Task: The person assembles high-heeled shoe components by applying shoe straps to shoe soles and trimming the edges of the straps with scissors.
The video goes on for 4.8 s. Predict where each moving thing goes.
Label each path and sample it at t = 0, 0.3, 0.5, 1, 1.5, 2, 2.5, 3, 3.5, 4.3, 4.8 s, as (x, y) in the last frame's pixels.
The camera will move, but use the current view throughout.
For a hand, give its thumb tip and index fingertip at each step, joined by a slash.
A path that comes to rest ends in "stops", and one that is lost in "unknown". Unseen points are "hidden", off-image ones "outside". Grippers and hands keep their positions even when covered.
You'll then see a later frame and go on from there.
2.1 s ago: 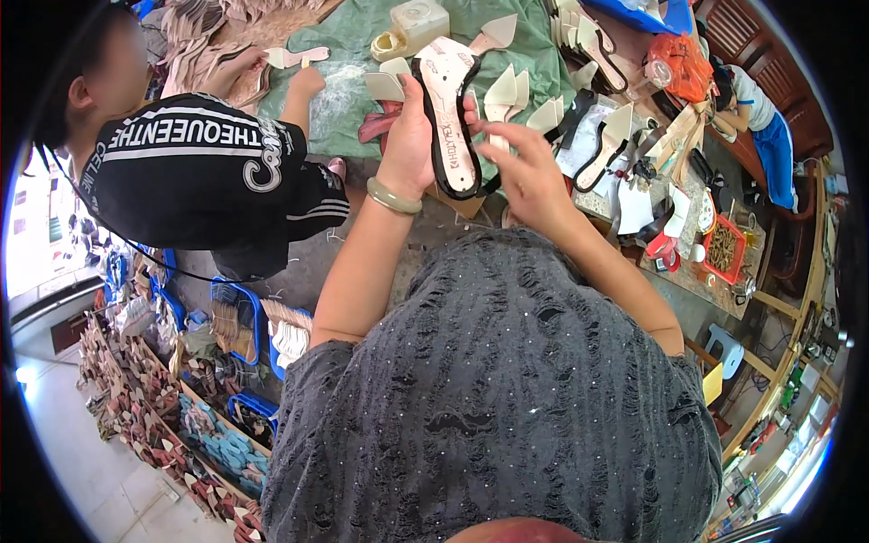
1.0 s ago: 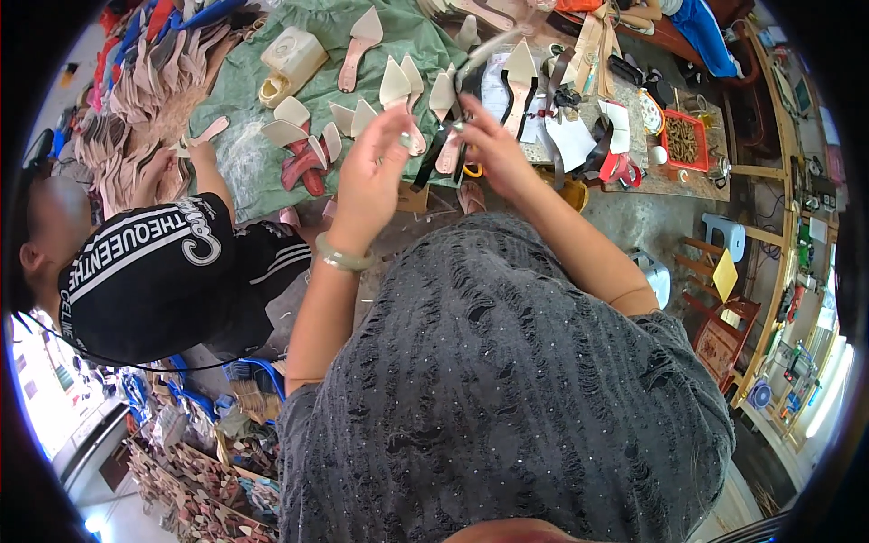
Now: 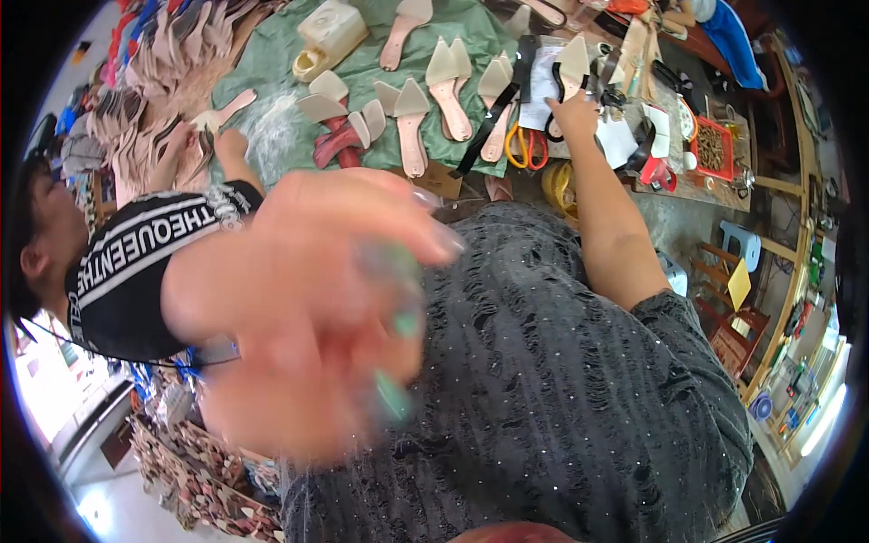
black-edged pointed insole: (569, 79) (587, 89) (581, 86) (490, 73) (442, 113) (479, 105) (538, 100) (620, 96) (585, 106) (584, 103) (583, 96)
black-edged pointed insole: hidden hidden hidden (468, 82) (448, 105) (429, 128) (424, 130) (384, 169) (377, 181) (451, 161) (499, 134)
left hand: (306, 228)/(283, 219) (407, 174)/(394, 145) (428, 165)/(425, 139) (447, 88)/(482, 83) (404, 113)/(461, 96) (406, 131)/(446, 110) (387, 130)/(434, 106) (359, 170)/(397, 155) (357, 183)/(391, 165) (435, 157)/(462, 159) (496, 128)/(508, 132)
right hand: (558, 109)/(591, 105) (565, 113)/(598, 104) (562, 108)/(587, 96) (490, 131)/(513, 80) (485, 155)/(485, 113) (477, 171)/(487, 116) (525, 157)/(546, 118) (592, 128)/(618, 111) (567, 144)/(590, 120) (564, 152)/(584, 130) (565, 152)/(584, 127)

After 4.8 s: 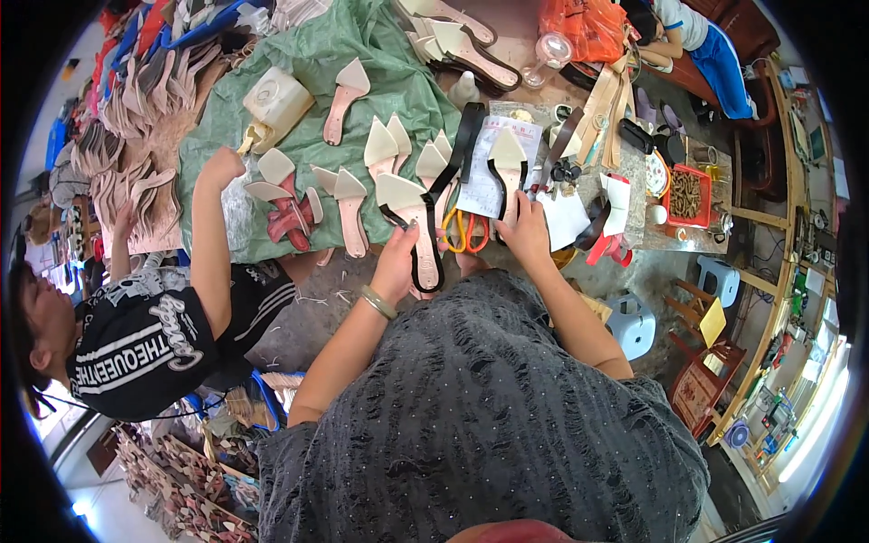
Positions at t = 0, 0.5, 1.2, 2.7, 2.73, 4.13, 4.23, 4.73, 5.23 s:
black-edged pointed insole: (509, 174) (508, 185) (511, 180) (441, 198) (439, 197) (526, 195) (523, 191) stops
black-edged pointed insole: (417, 228) (436, 219) (440, 219) (395, 212) (394, 215) (459, 200) (475, 185) (478, 169) (483, 182)
left hand: (412, 224)/(427, 223) (436, 217)/(448, 213) (437, 221)/(439, 208) (405, 229)/(407, 209) (404, 232)/(407, 211) (462, 224)/(456, 200) (479, 211)/(463, 185) (480, 216)/(466, 188) (409, 264)/(407, 248)
right hand: (499, 225)/(521, 193) (513, 219)/(524, 199) (508, 149)/(505, 142) (453, 140)/(445, 130) (447, 142)/(441, 133) (527, 204)/(539, 192) (531, 207)/(545, 192) (505, 89)/(517, 67) (467, 72)/(472, 63)

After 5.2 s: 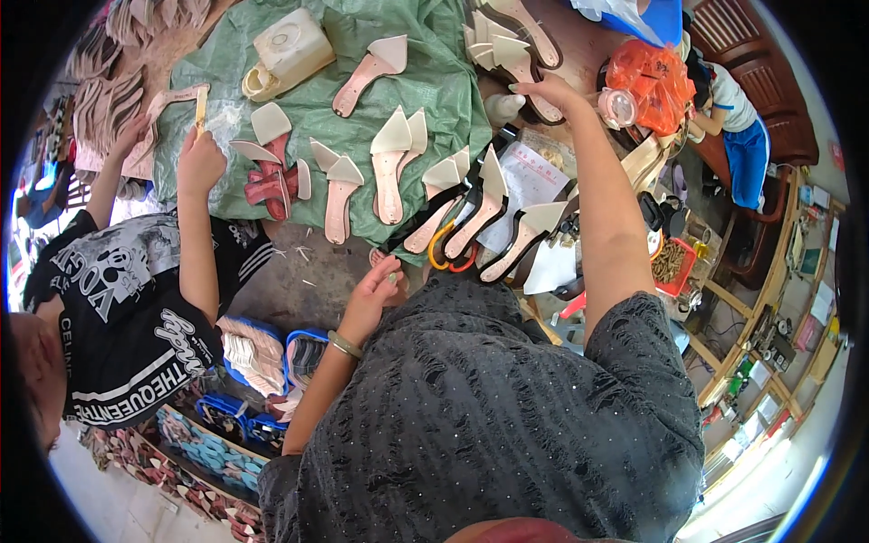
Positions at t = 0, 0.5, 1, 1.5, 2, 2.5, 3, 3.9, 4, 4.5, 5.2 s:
stack of burgundy- and brown-edged insoles: (519, 71) (566, 47) (407, 242) (331, 309) (341, 329) (353, 335) (365, 342) (373, 346) (372, 346) (380, 347) (385, 339)
left hand: (393, 278)/(394, 257) (416, 223)/(410, 174) (378, 237)/(389, 192) (300, 299)/(322, 274) (292, 317)/(317, 296) (324, 327)/(344, 305) (287, 309)/(337, 298) (298, 316)/(367, 299) (295, 317)/(363, 298) (319, 333)/(373, 299) (314, 314)/(364, 297)
right hand: (513, 88)/(519, 76) (584, 67)/(573, 57) (442, 246)/(438, 217) (352, 339)/(370, 279) (418, 357)/(405, 321) (367, 366)/(393, 315) (425, 378)/(433, 330) (385, 385)/(407, 325) (390, 385)/(406, 326) (383, 387)/(412, 325) (440, 374)/(423, 329)

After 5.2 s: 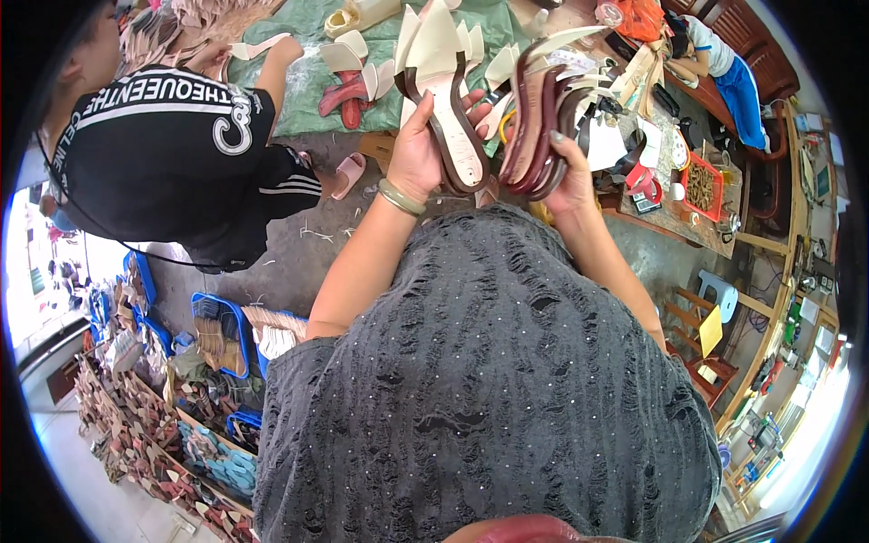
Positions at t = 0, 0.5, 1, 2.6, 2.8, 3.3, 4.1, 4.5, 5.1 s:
stack of burgundy- and brown-edged insoles: (492, 111) (495, 117) (489, 119) (496, 103) (491, 102) (477, 104) (458, 96) (455, 96) (445, 94)
left hand: (421, 90)/(467, 85) (401, 90)/(466, 81) (396, 90)/(459, 80) (464, 98)/(482, 89) (462, 106)/(476, 98) (410, 68)/(463, 69) (410, 84)/(444, 66) (422, 85)/(441, 71) (411, 93)/(441, 79)
right hand: (552, 137)/(523, 113) (562, 144)/(535, 120) (546, 142)/(520, 117) (531, 118)/(510, 98) (530, 117)/(507, 97) (515, 125)/(495, 94) (472, 126)/(479, 79) (476, 123)/(478, 85) (467, 120)/(484, 71)

